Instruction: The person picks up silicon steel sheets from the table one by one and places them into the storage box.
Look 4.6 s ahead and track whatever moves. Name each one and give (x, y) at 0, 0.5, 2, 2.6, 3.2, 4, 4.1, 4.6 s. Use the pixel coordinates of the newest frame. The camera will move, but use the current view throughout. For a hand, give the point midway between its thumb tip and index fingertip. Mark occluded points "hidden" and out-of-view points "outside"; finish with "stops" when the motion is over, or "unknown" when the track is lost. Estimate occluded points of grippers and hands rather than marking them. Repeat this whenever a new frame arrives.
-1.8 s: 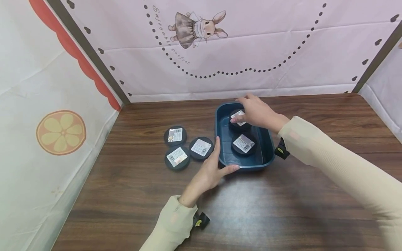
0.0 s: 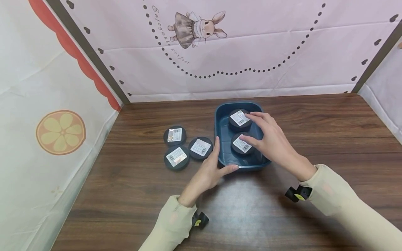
right hand: (236, 126) (238, 133) (253, 142) (253, 141) unknown

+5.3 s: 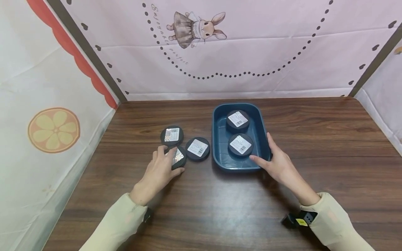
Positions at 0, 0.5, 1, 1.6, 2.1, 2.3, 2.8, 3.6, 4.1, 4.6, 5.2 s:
black round disc with white label: (175, 157) (175, 156) (175, 156) (174, 154) (175, 152) (178, 151) (189, 149) (201, 144) (217, 143) (226, 143) (236, 140)
left hand: (173, 158) (171, 158) (171, 158) (170, 155) (172, 152) (174, 152) (184, 150) (197, 145) (213, 143) (221, 144) (231, 140)

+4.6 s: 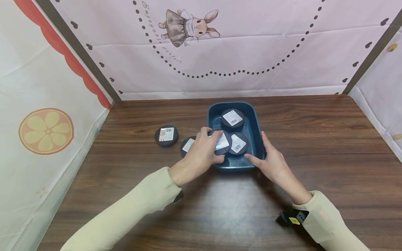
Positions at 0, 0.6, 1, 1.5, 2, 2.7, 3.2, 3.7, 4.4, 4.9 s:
black round disc with white label: (220, 142) (230, 139) (233, 140) stops
left hand: (215, 143) (225, 139) (227, 141) (231, 142) (232, 143) (231, 142) (232, 143) (231, 141) (231, 144) (222, 143)

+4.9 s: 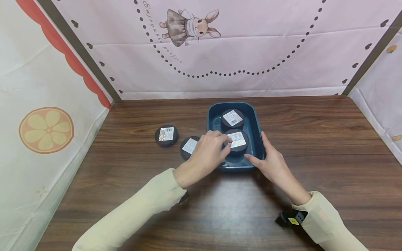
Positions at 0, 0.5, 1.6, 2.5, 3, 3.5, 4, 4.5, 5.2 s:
black round disc with white label: (192, 147) (192, 147) (192, 147) (194, 148) (194, 148) (193, 148) (192, 148) (188, 141) (200, 137)
left hand: (222, 143) (209, 141) (192, 146) (191, 147) (190, 147) (190, 148) (189, 148) (185, 140) (199, 137)

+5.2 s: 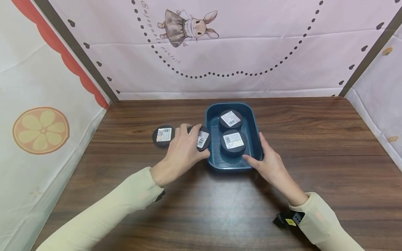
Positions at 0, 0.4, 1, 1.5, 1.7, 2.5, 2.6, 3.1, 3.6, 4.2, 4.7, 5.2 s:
black round disc with white label: (199, 138) (206, 138) (216, 133) (225, 130) (226, 129) (230, 120) (230, 120) (231, 117) stops
left hand: (197, 137) (203, 137) (213, 132) (221, 129) (221, 129) (225, 120) (226, 119) (228, 117) (228, 115) (229, 116) (229, 113) (229, 113)

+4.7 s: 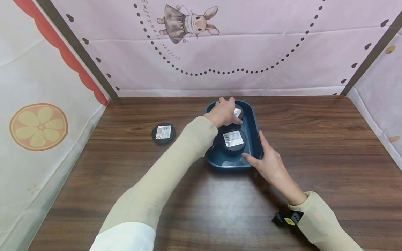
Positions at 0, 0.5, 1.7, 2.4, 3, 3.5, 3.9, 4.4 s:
left hand: (229, 111) (229, 111) (226, 109) (214, 116) (200, 121) (189, 127) (178, 130) (171, 130)

